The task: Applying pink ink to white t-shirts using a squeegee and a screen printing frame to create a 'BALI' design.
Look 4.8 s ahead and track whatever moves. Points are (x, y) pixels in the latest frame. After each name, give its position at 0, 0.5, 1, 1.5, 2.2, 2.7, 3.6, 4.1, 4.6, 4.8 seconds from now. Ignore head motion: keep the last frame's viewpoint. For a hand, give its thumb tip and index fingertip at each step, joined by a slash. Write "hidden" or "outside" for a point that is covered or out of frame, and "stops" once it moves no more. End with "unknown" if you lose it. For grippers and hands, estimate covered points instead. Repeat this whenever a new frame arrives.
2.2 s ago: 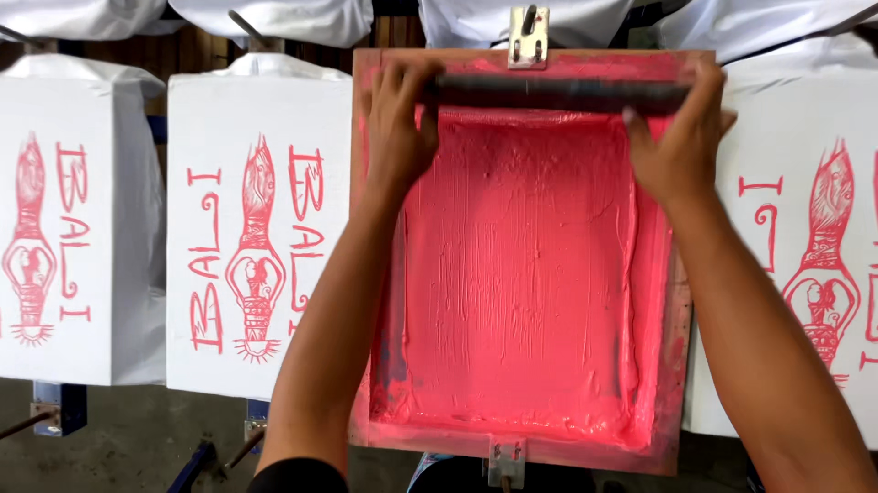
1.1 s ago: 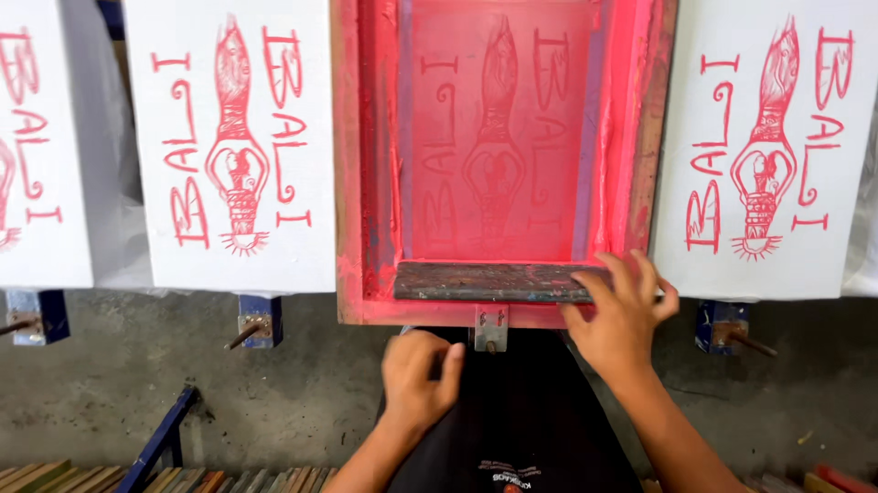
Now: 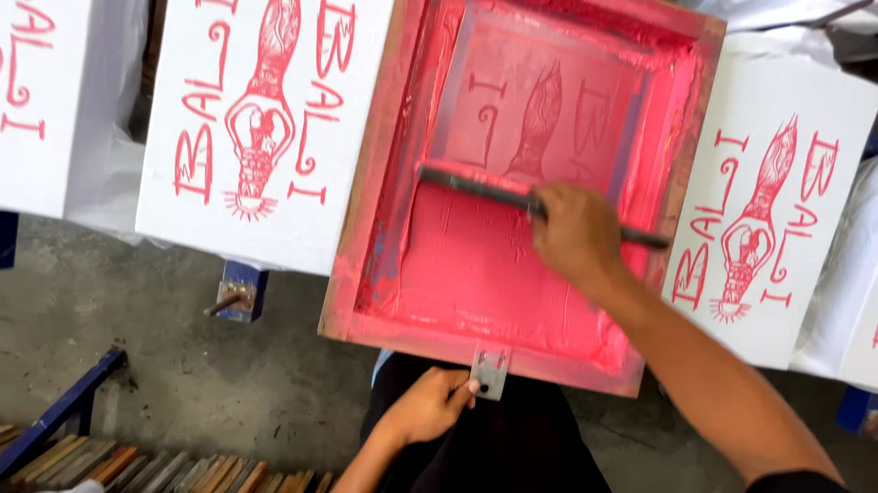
wooden screen printing frame with pink ink: (521, 185) (523, 177) (517, 182) (619, 224) (590, 147) (573, 158) (573, 158) (573, 158) (574, 177) (572, 175)
dark squeegee: (543, 207) (547, 196) (508, 323) (620, 366) (595, 314) (560, 305) (592, 264) (574, 304) (614, 316) (621, 333)
left hand: (477, 382)/(467, 407) (459, 366)/(441, 395) (399, 291)/(368, 236) (520, 343)/(485, 283) (513, 300)/(466, 246) (471, 310)/(483, 285) (495, 255)/(520, 243) (550, 354)/(545, 349) (564, 391)/(541, 415) (557, 384)/(534, 409)
right hand: (539, 214)/(532, 203) (548, 206)/(536, 196) (676, 321)/(677, 332) (808, 380)/(756, 384) (728, 319)/(706, 314) (618, 322)/(650, 307) (647, 275)/(685, 271) (653, 341)/(670, 320) (602, 330)/(603, 302) (612, 346)/(612, 324)

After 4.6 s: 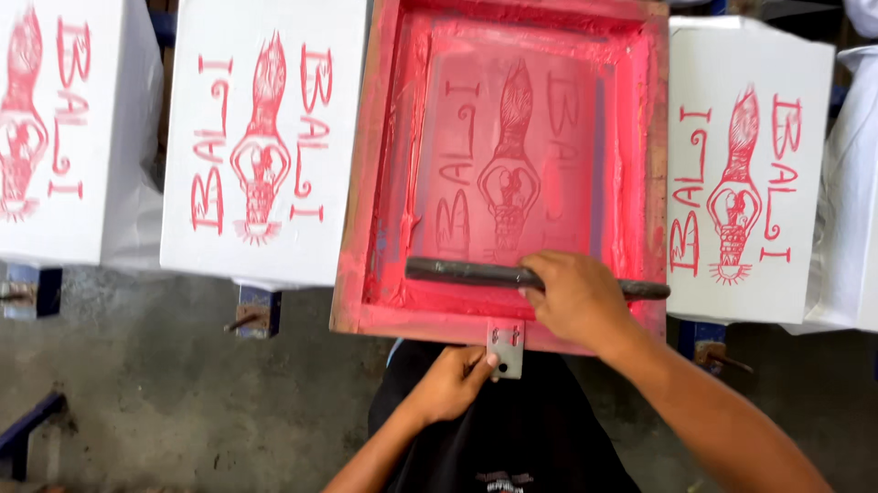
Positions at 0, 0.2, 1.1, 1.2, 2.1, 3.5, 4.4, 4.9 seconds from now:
wooden screen printing frame with pink ink: (508, 164) (506, 164) (507, 167) (506, 165) (574, 190) (711, 164) (716, 156) (604, 194)
dark squeegee: (538, 279) (542, 293) (521, 127) (519, 191) (600, 317) (787, 296) (810, 283) (664, 331)
left hand: (497, 357)/(480, 384) (493, 352)/(475, 380) (486, 345)/(460, 366) (482, 346)/(462, 365) (493, 306)/(453, 266) (696, 279)/(639, 244) (707, 266)/(643, 229) (548, 326)/(505, 284)
right hand: (522, 291)/(521, 265) (529, 303)/(526, 282) (524, 141)/(506, 113) (512, 197)/(505, 189) (791, 292)/(754, 311) (868, 288)/(846, 285) outside/(865, 271) (789, 310)/(774, 303)

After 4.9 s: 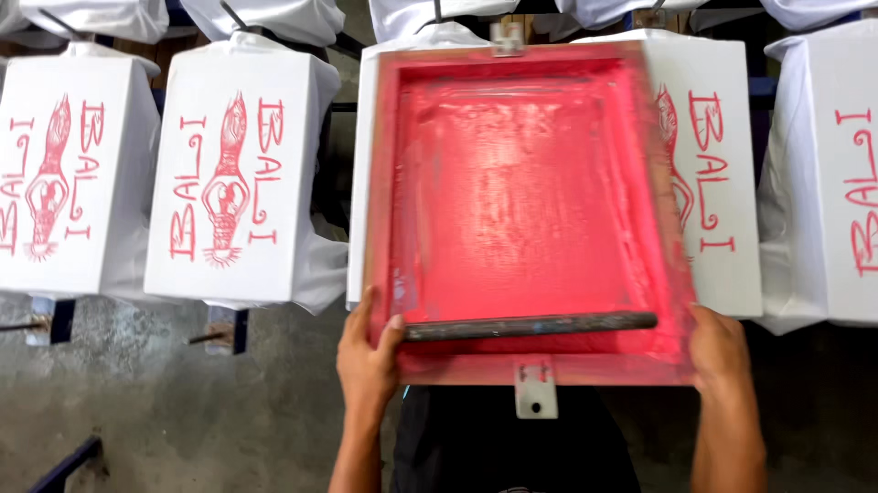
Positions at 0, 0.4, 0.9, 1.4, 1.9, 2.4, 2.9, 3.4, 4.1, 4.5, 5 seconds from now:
wooden screen printing frame with pink ink: (521, 212) (450, 181) (449, 168) (449, 169) (449, 169) (449, 169) (449, 169) (449, 169) (449, 169) (449, 169) (444, 180)
dark squeegee: (528, 326) (415, 267) (412, 268) (414, 230) (440, 60) (427, 256) (423, 251) (432, 29) (425, 256) stops
left hand: (397, 321)/(373, 288) (286, 252)/(282, 236) (312, 257)/(298, 230) (334, 243)/(332, 217) (365, 82)/(365, 51) (348, 268)/(351, 251) (342, 256)/(344, 239) (356, 50)/(360, 18) (346, 266)/(348, 253) (344, 292)/(342, 291) (398, 339)/(381, 364)
right hand: (688, 306)/(679, 301) (584, 266)/(580, 264) (568, 268)/(568, 273) (468, 244)/(482, 218) (487, 71)/(519, 42) (481, 267)/(509, 258) (483, 263)/(503, 249) (486, 48)/outside (480, 265)/(503, 256) (476, 277)/(488, 255) (417, 273)/(413, 254)

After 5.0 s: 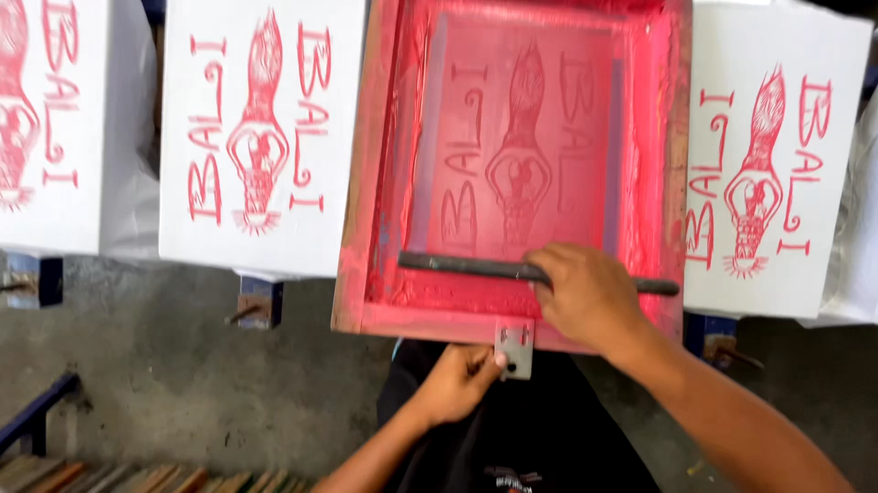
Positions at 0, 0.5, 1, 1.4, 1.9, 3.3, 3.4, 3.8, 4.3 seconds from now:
wooden screen printing frame with pink ink: (519, 151) (512, 156) (517, 160) (514, 150) (497, 161) (556, 132) stops
dark squeegee: (538, 274) (522, 269) (532, 44) (493, 276) (483, 283) (551, 272) (549, 269) (537, 268) (572, 152)
left hand: (504, 357)/(483, 382) (498, 349)/(471, 376) (492, 340)/(468, 365) (368, 254)/(334, 230) (362, 263)/(350, 230) (431, 253)/(409, 222) (430, 251)/(408, 219) (430, 255)/(413, 220) (460, 156)/(474, 134)
right hand: (534, 287)/(527, 263) (533, 281)/(512, 259) (554, 57)/(524, 36) (492, 290)/(485, 279) (667, 267)/(641, 288) (697, 270)/(692, 262) (695, 269)/(689, 264) (689, 282)/(688, 271) (628, 170)/(664, 148)

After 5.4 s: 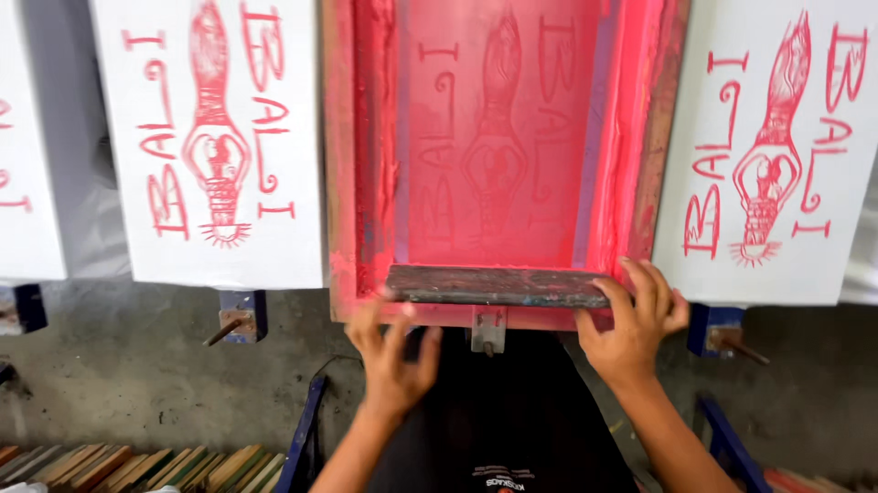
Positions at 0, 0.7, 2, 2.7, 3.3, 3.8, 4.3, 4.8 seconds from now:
wooden screen printing frame with pink ink: (501, 123) (495, 147) (486, 167) (452, 166) (565, 143) (544, 102) (554, 114) (546, 123)
dark squeegee: (499, 286) (530, 327) (476, 288) (435, 299) (600, 296) (558, 279) (547, 296) (576, 127)
left hand: (435, 329)/(412, 307) (481, 388)/(481, 413) (322, 312)/(283, 273) (307, 300)/(284, 254) (462, 294)/(418, 246) (438, 275)/(394, 231) (427, 287)/(390, 242) (442, 145)/(456, 110)
right hand: (586, 304)/(596, 286) (524, 345)/(513, 321) (484, 302)/(455, 282) (620, 261)/(597, 281) (779, 257)/(742, 263) (717, 249)/(699, 246) (721, 305)/(717, 279) (639, 144)/(687, 115)

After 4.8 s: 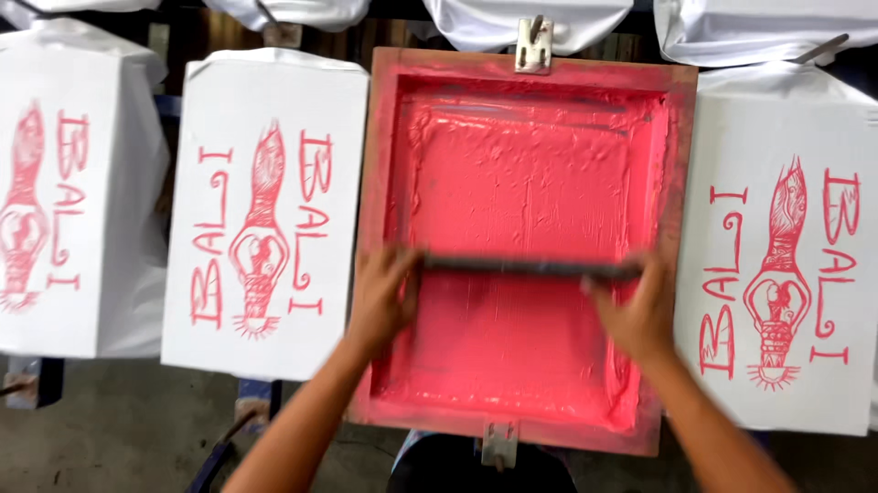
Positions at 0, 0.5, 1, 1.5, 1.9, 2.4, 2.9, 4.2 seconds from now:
wooden screen printing frame with pink ink: (521, 249) (521, 249) (521, 249) (520, 237) (512, 251) (516, 258) (516, 253) (544, 248)
dark squeegee: (528, 267) (541, 218) (516, 412) (523, 413) (535, 458) (517, 297) (518, 284) (548, 403)
left hand: (411, 274)/(422, 248) (429, 222)/(440, 211) (413, 410)/(429, 406) (497, 468)/outside outside outside outside (408, 376)/(385, 327)
right hand: (588, 283)/(627, 263) (597, 229)/(634, 208) (584, 418)/(616, 428) (527, 427)/(518, 394) (540, 478)/(526, 445) (519, 308)/(515, 297) (530, 299)/(522, 290) (734, 394)/(713, 395)

